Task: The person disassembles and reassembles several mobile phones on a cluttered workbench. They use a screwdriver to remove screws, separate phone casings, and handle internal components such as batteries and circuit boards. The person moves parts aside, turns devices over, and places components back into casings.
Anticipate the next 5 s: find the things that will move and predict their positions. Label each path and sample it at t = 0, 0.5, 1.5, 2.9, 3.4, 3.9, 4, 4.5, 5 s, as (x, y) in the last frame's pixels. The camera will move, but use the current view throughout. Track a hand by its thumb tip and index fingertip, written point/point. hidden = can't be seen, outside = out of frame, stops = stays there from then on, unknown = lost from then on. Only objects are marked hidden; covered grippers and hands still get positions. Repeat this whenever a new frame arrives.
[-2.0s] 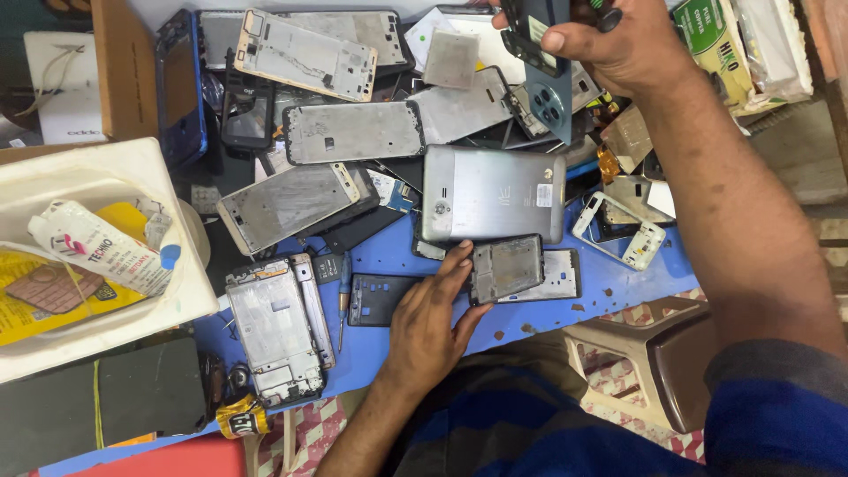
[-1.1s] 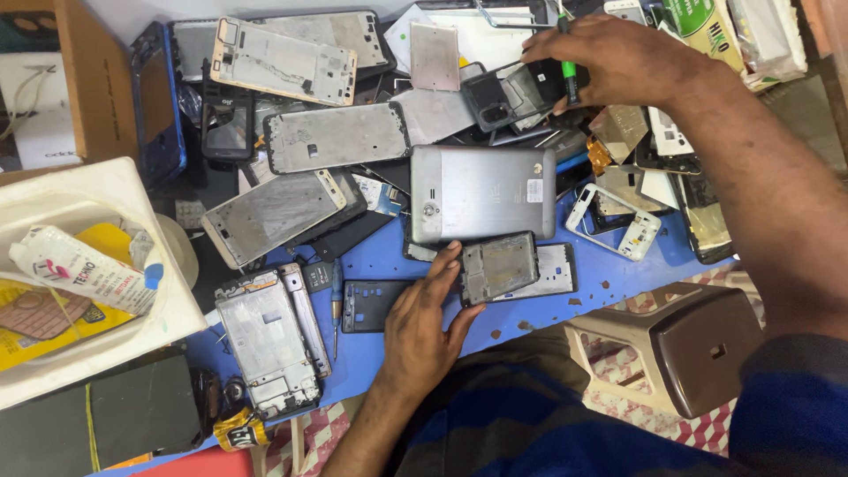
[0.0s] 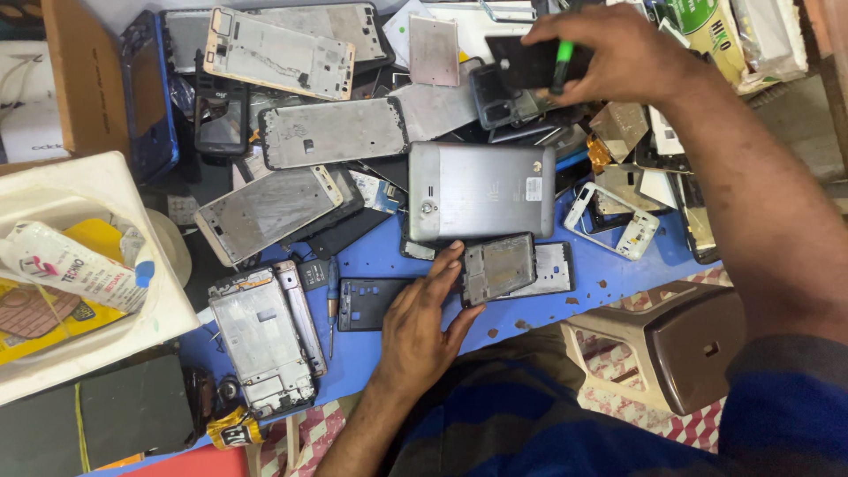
green-handled screwdriver: (564, 53) (532, 70) hidden (586, 54) (578, 112) (588, 284) (579, 293) (569, 293) (571, 288)
bunch of black and teal phone covers: (527, 73) (502, 87) (693, 41) (557, 66) (570, 68) stops
small dark grey phone frame: (498, 269) (501, 266) (502, 269) (501, 263) (499, 262) (505, 265) (510, 271) (514, 276) (519, 275)
left hand: (481, 306)/(452, 263) (484, 303)/(454, 259) (486, 308)/(456, 260) (488, 305)/(457, 261) (489, 304)/(459, 257) (488, 308)/(462, 260) (490, 311)/(467, 262) (494, 310)/(478, 265) (497, 306)/(470, 241)
right hand: (551, 103)/(528, 42) (527, 121)/(506, 59) outside (576, 102)/(558, 37) (531, 126)/(533, 115) (540, 316)/(545, 258) (532, 322)/(541, 263) (522, 314)/(535, 265) (525, 313)/(536, 262)

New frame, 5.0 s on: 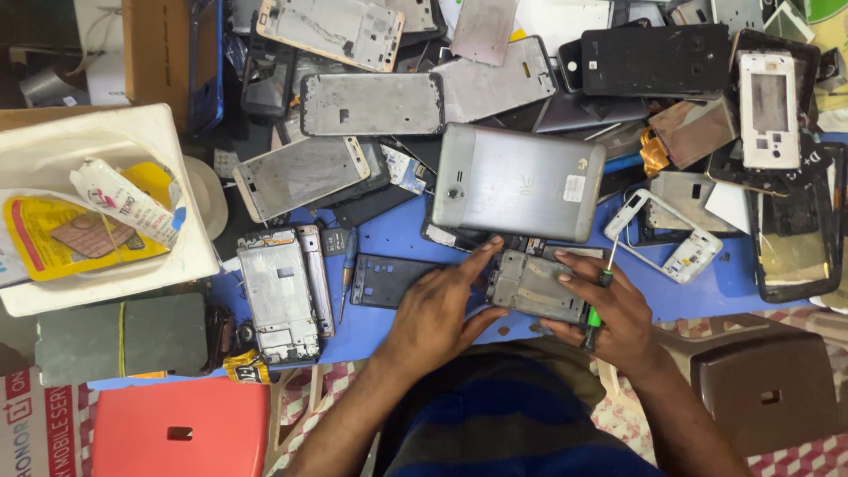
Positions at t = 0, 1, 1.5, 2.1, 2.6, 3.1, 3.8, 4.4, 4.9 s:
green-handled screwdriver: (596, 313) (580, 310) (582, 304) (634, 320) (599, 333) (682, 322) (607, 286) (699, 290) (660, 249)
small dark grey phone frame: (541, 288) (525, 285) (526, 281) (509, 264) (509, 264) (509, 264) (509, 264) (611, 237) (547, 168)
silver phone mid-frame with black rim: (415, 15) hidden hidden (375, 214) (487, 303) (449, 281) (423, 255) (411, 259) (432, 262)
black phone screen panel: hidden hidden hidden (425, 209) (538, 285) (599, 252) (572, 196) stops
right hand: (541, 326)/(563, 278) (537, 315)/(551, 280) (537, 312)/(550, 273) (585, 332)/(598, 286) (568, 325)/(568, 300) (644, 292)/(659, 284) (552, 274)/(571, 244) (621, 290)/(654, 255) (616, 228)/(629, 213)

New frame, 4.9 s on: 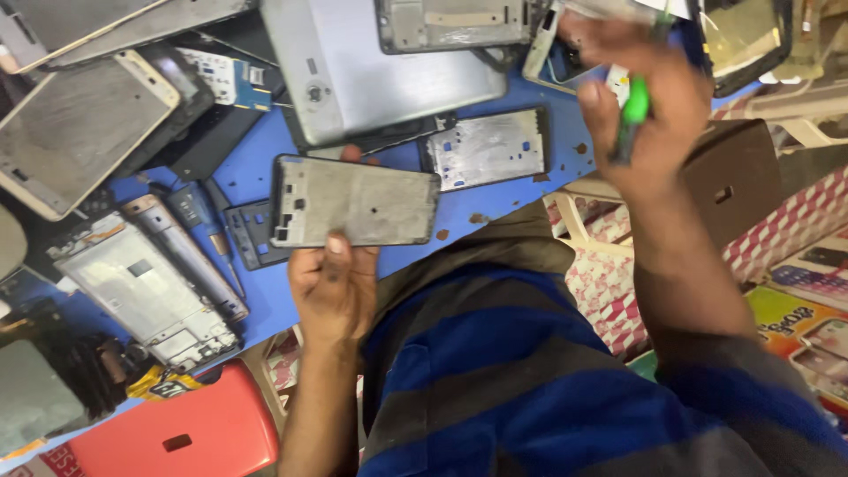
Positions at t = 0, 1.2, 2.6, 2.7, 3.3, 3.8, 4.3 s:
green-handled screwdriver: (637, 101) (636, 169) (736, 135) (713, 169) (616, 184) (607, 229) (594, 225)
silver phone mid-frame with black rim: (355, 203) (501, 183) (451, 172) (455, 174) (452, 167) (449, 172) (450, 174)
left hand: (337, 234)/(331, 165) (454, 247)/(384, 159) (487, 256)/(489, 224) (478, 246)/(479, 198) (490, 201)/(476, 168) (492, 203)/(472, 180) (492, 206)/(477, 177)
right hand: (577, 89)/(590, 60) (577, 170)/(602, 145) (823, 148)/(666, 119) (748, 173)/(667, 156) (566, 178)/(571, 166) (561, 209)/(567, 202) (549, 203)/(557, 195)

